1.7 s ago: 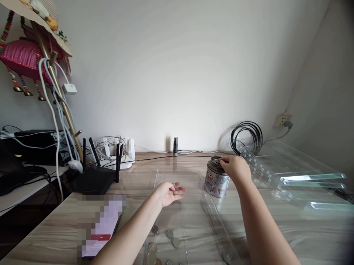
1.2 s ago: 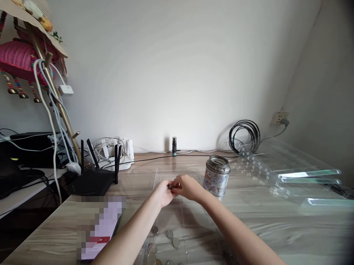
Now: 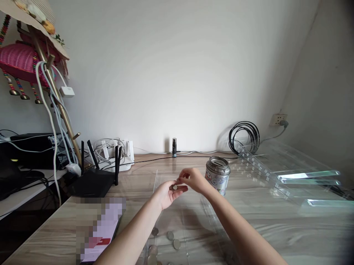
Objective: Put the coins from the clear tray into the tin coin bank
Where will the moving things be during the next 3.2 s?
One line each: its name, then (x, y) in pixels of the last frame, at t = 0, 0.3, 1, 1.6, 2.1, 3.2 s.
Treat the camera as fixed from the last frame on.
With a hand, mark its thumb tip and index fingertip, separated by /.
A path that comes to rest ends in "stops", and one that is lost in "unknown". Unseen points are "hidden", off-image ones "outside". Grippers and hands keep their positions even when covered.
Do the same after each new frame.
silver coin: (178, 179) (214, 157) hidden hidden hidden hidden
silver coin: (175, 188) (174, 190) (175, 187) (214, 158) hidden hidden
left hand: (178, 181)/(181, 182) (177, 187)/(182, 184) (176, 182)/(181, 182) (175, 181)/(182, 183) (173, 178)/(181, 181) (171, 175)/(180, 179)
right hand: (183, 177)/(181, 178) (215, 157)/(215, 157) (199, 163)/(196, 162) (209, 157)/(209, 158) (215, 155)/(214, 154) (215, 157)/(215, 155)

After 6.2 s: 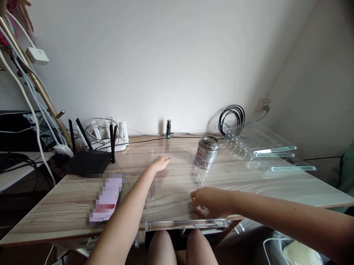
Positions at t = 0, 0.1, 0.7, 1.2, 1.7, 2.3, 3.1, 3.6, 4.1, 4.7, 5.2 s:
handful of coins: (199, 211) (203, 212) (200, 209) (200, 209) (182, 175) (174, 172) (173, 171) (173, 171) (174, 171) (175, 175) (175, 171)
left hand: (170, 158)/(171, 162) (171, 158)/(170, 163) (171, 159)/(170, 162) (171, 159)/(170, 162) (182, 159)/(184, 170) (182, 163)/(178, 169) (182, 164)/(180, 169) (181, 164)/(180, 169) (181, 164)/(181, 169) (183, 166)/(181, 174) (181, 162)/(181, 169)
right hand: (209, 213)/(202, 216) (213, 214)/(209, 219) (216, 212)/(212, 213) (219, 213)/(215, 214) (187, 181)/(186, 184) (201, 217)/(196, 218) (218, 212)/(212, 208) (224, 215)/(215, 216) (219, 216)/(205, 216) (203, 203)/(198, 202) (194, 186)/(189, 178)

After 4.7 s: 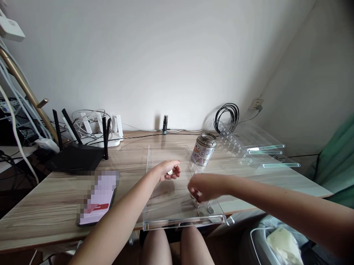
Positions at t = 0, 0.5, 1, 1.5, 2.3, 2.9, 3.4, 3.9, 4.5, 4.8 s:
handful of coins: (172, 172) (172, 168) (167, 162) (168, 162) (173, 170) (171, 165) (173, 167) (173, 169) (170, 163) (170, 163)
silver coin: hidden hidden hidden hidden hidden hidden hidden (195, 181) (204, 133) (204, 133)
left hand: (181, 162)/(180, 171) (179, 159)/(179, 165) (171, 155)/(171, 158) (172, 156)/(172, 158) (180, 158)/(179, 169) (177, 159)/(176, 163) (179, 161)/(178, 167) (178, 162)/(179, 169) (174, 161)/(177, 159) (177, 158)/(177, 156)
right hand: (202, 200)/(197, 199) (192, 183)/(187, 175) (198, 195)/(196, 193) (202, 195)/(199, 194) (180, 163)/(179, 162) (202, 207)/(199, 205) (206, 190)/(202, 188) (195, 184)/(195, 183) (205, 134)/(207, 134) (207, 132)/(208, 133)

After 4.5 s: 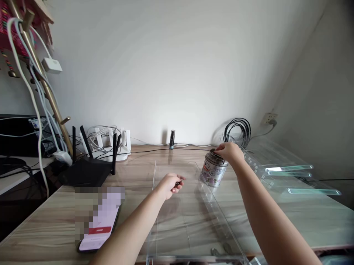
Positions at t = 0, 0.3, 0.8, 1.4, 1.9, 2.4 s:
silver coin: hidden hidden (181, 174) (213, 151) hidden hidden
left hand: (182, 181)/(185, 179) (184, 178)/(184, 175) (182, 174)/(182, 172) (182, 176)/(183, 173) (179, 179)/(182, 175) (183, 173)/(181, 167)
right hand: (214, 152)/(217, 152) (217, 150)/(218, 151) (184, 173)/(181, 172) (210, 154)/(207, 153) (211, 152)/(208, 152) (192, 166)/(189, 168)

